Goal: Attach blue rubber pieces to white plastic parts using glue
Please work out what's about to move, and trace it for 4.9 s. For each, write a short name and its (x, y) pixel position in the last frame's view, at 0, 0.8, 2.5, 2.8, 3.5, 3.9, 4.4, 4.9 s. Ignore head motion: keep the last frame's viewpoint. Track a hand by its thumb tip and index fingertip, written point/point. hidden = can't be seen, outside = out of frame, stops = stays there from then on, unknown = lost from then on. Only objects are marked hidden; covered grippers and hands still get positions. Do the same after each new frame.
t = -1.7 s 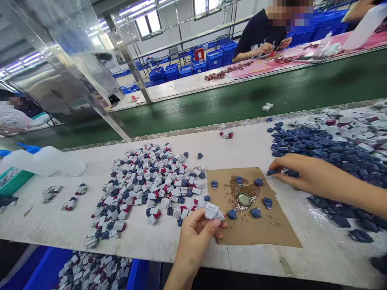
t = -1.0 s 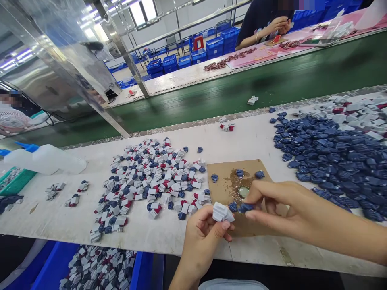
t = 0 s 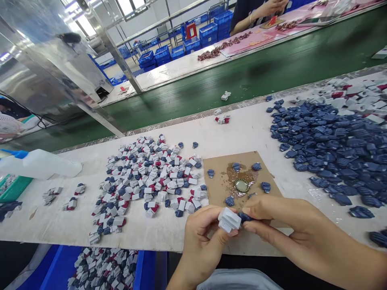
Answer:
white plastic part: (229, 220) (244, 219) hidden hidden hidden hidden hidden hidden
white plastic part: (226, 95) (226, 95) (226, 95) (222, 123) (210, 197) (208, 191) (200, 195) (207, 200)
blue rubber piece: hidden hidden hidden hidden hidden hidden (255, 160) (238, 185)
left hand: (239, 227)/(243, 220) (259, 221)/(261, 233) (87, 231)/(83, 210) unknown

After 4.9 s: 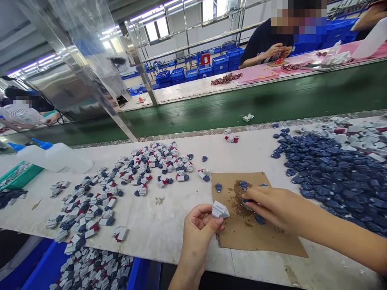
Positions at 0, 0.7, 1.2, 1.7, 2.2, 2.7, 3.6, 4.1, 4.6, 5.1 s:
white plastic part: (220, 210) (231, 216) hidden hidden hidden hidden hidden hidden hidden hidden
blue rubber piece: (247, 202) (243, 219) hidden hidden hidden hidden hidden hidden hidden hidden
white plastic part: (248, 118) (248, 118) (248, 118) (228, 114) (223, 158) (211, 202) (226, 208) hidden hidden hidden
blue rubber piece: hidden hidden hidden hidden hidden (273, 159) (247, 201) (243, 217) hidden hidden
left hand: (226, 214)/(216, 210) (238, 226)/(227, 219) (180, 166)/(173, 157) (223, 119)/(219, 117) (210, 165)/(198, 166) (210, 207)/(202, 204) (232, 212)/(228, 211) unknown
right hand: (249, 202)/(250, 210) (236, 224)/(241, 232) (291, 174)/(279, 170) unknown

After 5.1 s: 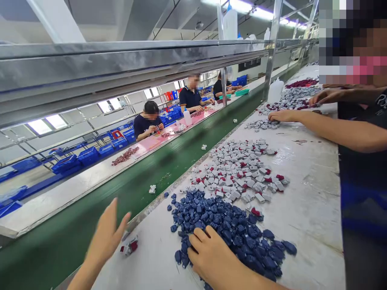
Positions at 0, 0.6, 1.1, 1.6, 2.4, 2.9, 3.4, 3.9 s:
white plastic part: (152, 188) (125, 218) hidden hidden hidden hidden hidden hidden
left hand: (135, 207)/(130, 195) (134, 219)/(130, 216) unknown
right hand: (189, 265)/(190, 255) (193, 276)/(187, 278) outside outside outside outside outside outside

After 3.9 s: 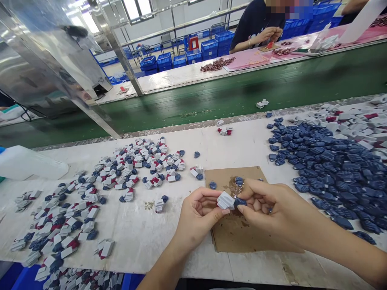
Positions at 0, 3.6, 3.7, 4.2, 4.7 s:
white plastic part: (262, 103) (192, 111) (188, 112) (231, 158) (224, 152)
blue rubber piece: hidden hidden hidden (273, 157) (269, 168)
left hand: (236, 212)/(222, 197) (196, 114)/(191, 110) (193, 118)/(189, 114) (224, 149)/(222, 135) (235, 158)/(229, 157)

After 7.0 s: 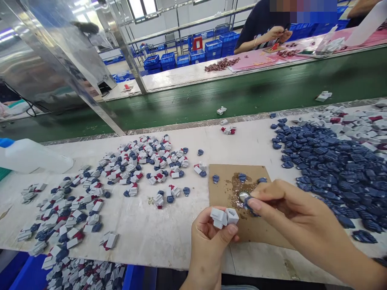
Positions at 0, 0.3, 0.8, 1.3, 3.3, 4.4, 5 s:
white plastic part: (224, 217) (230, 222) (229, 229) (248, 233) hidden hidden hidden
blue rubber piece: (249, 202) (243, 211) (240, 220) (264, 227) hidden hidden hidden
white plastic part: (221, 110) (221, 110) (221, 110) (221, 110) (176, 108) (227, 206) (236, 214)
blue rubber piece: hidden hidden hidden hidden hidden (243, 193) (246, 215)
left hand: (240, 222)/(227, 212) (252, 230)/(233, 221) (245, 232)/(234, 225) (251, 234)/(251, 226) (174, 116)/(170, 115) (235, 212)/(223, 208) (249, 220)/(234, 216)
right hand: (247, 198)/(252, 208) (243, 208)/(252, 224) (247, 220)/(254, 242) (253, 164)/(221, 186) unknown

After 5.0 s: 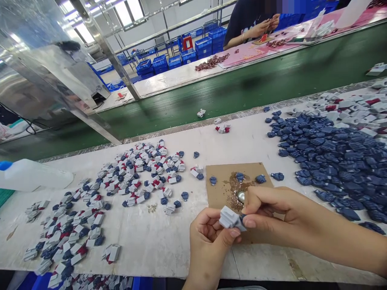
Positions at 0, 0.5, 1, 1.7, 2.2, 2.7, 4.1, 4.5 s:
white plastic part: (231, 219) (241, 216) (250, 228) (168, 227) stops
blue rubber piece: (243, 219) (256, 214) (217, 222) (175, 230) stops
white plastic part: (201, 113) (201, 113) (201, 113) (201, 113) (179, 109) (189, 175) (240, 224) (257, 232)
blue rubber piece: hidden hidden hidden hidden hidden hidden (256, 223) (272, 237)
left hand: (244, 226)/(231, 220) (248, 222)/(238, 200) (252, 236)/(258, 221) (166, 125)/(159, 116) (167, 118)/(164, 117) (194, 177)/(186, 175) (259, 234)/(243, 223) (270, 242)/(259, 233)
right hand: (238, 217)/(254, 227) (248, 164)/(230, 187) (238, 170)/(228, 211) (317, 145)/(299, 153) (314, 148)/(306, 152) unknown

